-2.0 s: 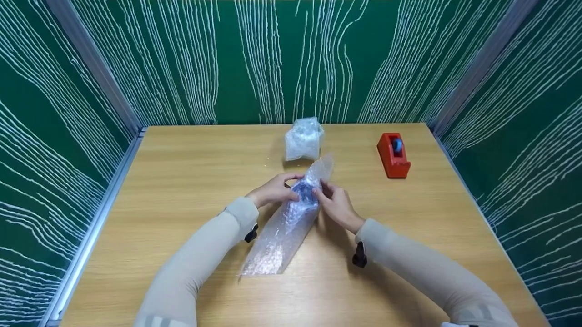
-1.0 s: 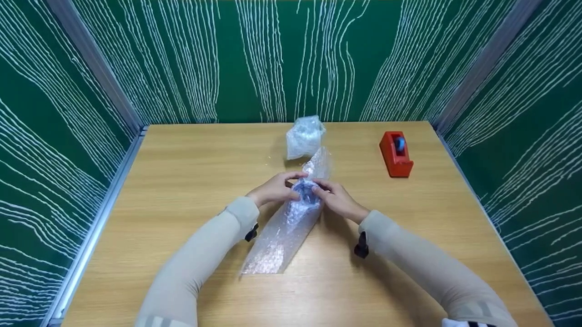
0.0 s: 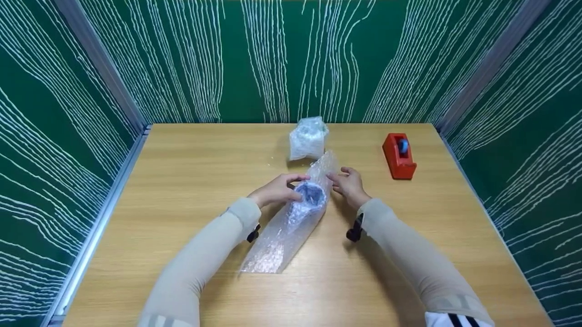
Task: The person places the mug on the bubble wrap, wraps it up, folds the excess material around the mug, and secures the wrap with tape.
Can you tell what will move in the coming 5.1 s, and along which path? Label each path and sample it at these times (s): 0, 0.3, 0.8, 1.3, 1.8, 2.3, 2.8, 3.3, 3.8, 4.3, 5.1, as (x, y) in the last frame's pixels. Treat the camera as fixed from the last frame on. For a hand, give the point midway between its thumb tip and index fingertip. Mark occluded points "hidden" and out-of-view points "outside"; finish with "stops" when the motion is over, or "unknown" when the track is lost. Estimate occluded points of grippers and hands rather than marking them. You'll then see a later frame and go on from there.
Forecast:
left hand: (318, 187) (318, 187) (318, 187) (319, 185) (318, 184) (318, 185) (319, 182) (319, 178) (320, 184) (319, 183) (319, 175)
right hand: (346, 170) (343, 169) (341, 169) (331, 173) (332, 178) (332, 185) (329, 194) (328, 191) (329, 191) (329, 190) (320, 172)

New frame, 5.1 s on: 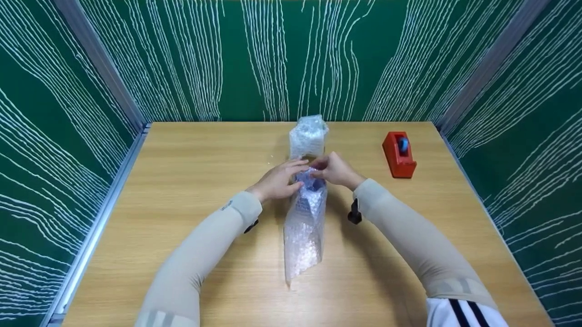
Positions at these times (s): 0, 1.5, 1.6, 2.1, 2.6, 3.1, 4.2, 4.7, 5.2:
left hand: (319, 174) (320, 187) (321, 187) (321, 185) (320, 185) stops
right hand: (320, 170) (330, 193) (329, 193) (326, 192) (325, 185) (323, 183) (329, 209) (320, 224) (320, 227)

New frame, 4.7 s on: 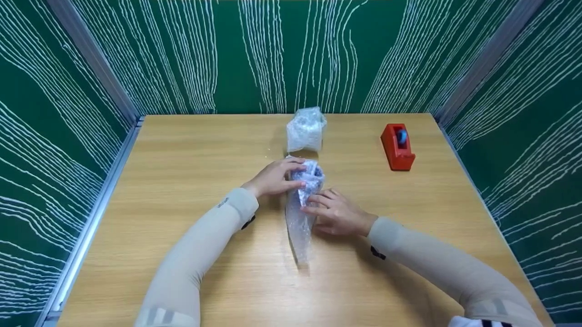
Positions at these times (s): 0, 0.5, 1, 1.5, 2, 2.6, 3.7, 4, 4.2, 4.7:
right hand: (319, 218) (318, 221) (322, 210) (328, 199) (330, 191) (331, 188) (328, 171) (328, 170) (328, 171) (329, 165)

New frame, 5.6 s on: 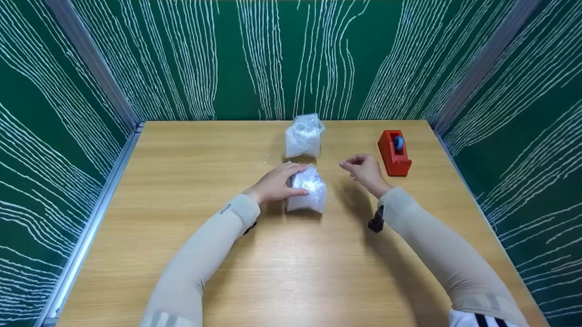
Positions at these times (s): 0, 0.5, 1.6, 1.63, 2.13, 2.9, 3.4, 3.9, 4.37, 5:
right hand: (354, 161) (375, 156) (417, 153) (417, 153) (420, 155) (417, 157) (418, 155) (421, 158) (426, 164) (423, 173)

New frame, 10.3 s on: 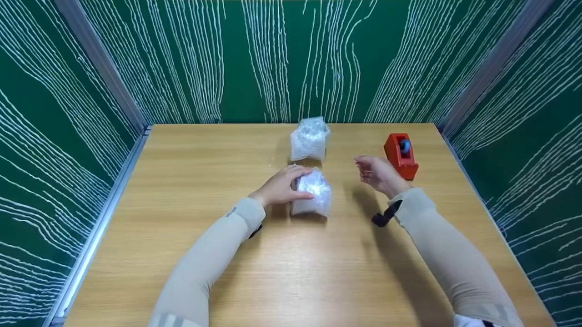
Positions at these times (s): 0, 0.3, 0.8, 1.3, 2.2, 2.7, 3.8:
piece of clear tape: (356, 162) (343, 164) (326, 166) (313, 161) (311, 172) (313, 176) (312, 178)
right hand: (367, 157) (356, 160) (339, 162) (326, 157) (331, 169) (331, 174) (328, 186)

